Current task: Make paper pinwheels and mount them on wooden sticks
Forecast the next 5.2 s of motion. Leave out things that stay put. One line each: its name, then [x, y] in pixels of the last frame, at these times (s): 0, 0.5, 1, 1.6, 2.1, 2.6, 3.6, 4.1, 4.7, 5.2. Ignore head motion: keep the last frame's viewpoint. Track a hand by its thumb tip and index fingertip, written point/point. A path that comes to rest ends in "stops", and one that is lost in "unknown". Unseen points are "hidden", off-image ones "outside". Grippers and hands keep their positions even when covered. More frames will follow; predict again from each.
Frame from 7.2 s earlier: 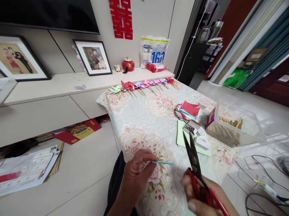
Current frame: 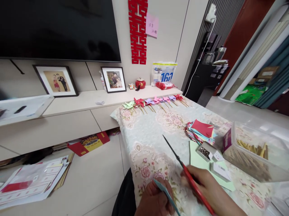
red-handled scissors: [186, 170] [147, 140] [147, 144] stops
light blue paper square: [166, 194] [165, 193] [172, 191] [180, 151] [185, 154] [184, 154] [186, 152] [185, 152] [180, 152] [180, 151]
left hand: [171, 192]/[169, 199] [170, 206]/[164, 202] [173, 185]/[170, 187] [182, 151]/[179, 152] [187, 156]/[182, 146] [183, 153]/[180, 148] [182, 151]/[177, 147] [180, 154]/[173, 143] [175, 152]/[174, 152] [177, 153]/[176, 152]
right hand: [179, 176]/[186, 186] [149, 145]/[151, 143] [164, 153]/[161, 157] [187, 148]/[184, 144] [189, 150]/[184, 147] [190, 148]/[178, 146] [194, 147]/[182, 148] [192, 149]/[180, 149] [187, 157]/[178, 146] [183, 156]/[180, 145]

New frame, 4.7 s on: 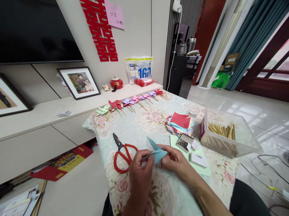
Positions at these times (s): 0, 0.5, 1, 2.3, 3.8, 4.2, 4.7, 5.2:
light blue paper square: [157, 153] [157, 152] [159, 151] [158, 153] [160, 148] [159, 148] [163, 143] [163, 149]
left hand: [152, 154]/[151, 154] [153, 156]/[152, 155] [154, 156]/[153, 155] [150, 153]/[148, 155] [160, 152]/[159, 142] [162, 151]/[160, 142] [162, 144]/[160, 140] [161, 149]/[160, 145]
right hand: [161, 160]/[155, 147] [160, 157]/[158, 145] [160, 160]/[156, 151] [168, 150]/[159, 151] [167, 148]/[168, 142] [167, 149]/[168, 142] [168, 147]/[169, 140] [165, 149]/[165, 143]

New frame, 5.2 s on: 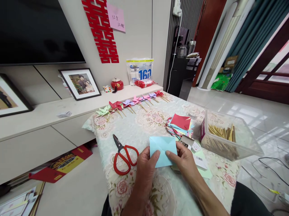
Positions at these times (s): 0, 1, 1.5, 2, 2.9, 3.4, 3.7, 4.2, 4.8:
light blue paper square: [163, 151] [159, 150] [154, 148] [151, 147] [158, 148] [157, 146] [154, 149] [153, 148] [157, 148]
left hand: [161, 150]/[160, 147] [161, 152]/[158, 152] [157, 150]/[152, 153] [154, 150]/[149, 149] [155, 151]/[148, 150] [160, 151]/[157, 149] [155, 150]/[152, 148] [155, 150]/[152, 148] [159, 152]/[157, 151]
right hand: [165, 151]/[166, 145] [165, 152]/[166, 141] [170, 150]/[169, 140] [166, 151]/[167, 151] [168, 150]/[166, 151] [167, 157]/[158, 156] [166, 158]/[158, 155] [164, 157]/[158, 158] [162, 157]/[164, 162]

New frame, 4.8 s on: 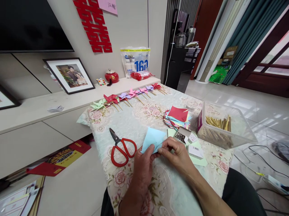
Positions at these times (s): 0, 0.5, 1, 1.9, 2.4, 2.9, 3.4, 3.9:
light blue paper square: [154, 140] [155, 141] [156, 142] [158, 144] [160, 152] [160, 152] [161, 152] [162, 150]
left hand: [156, 144]/[154, 143] [158, 145]/[157, 146] [159, 145]/[159, 146] [159, 147]/[156, 145] [160, 154]/[158, 154] [161, 155]/[157, 150] [159, 155]/[157, 148] [161, 150]/[157, 142]
right hand: [159, 148]/[161, 153] [160, 148]/[163, 151] [161, 148]/[163, 152] [169, 139]/[168, 133] [165, 145]/[161, 133] [161, 153]/[161, 132] [163, 150]/[164, 130] [163, 150]/[165, 129]

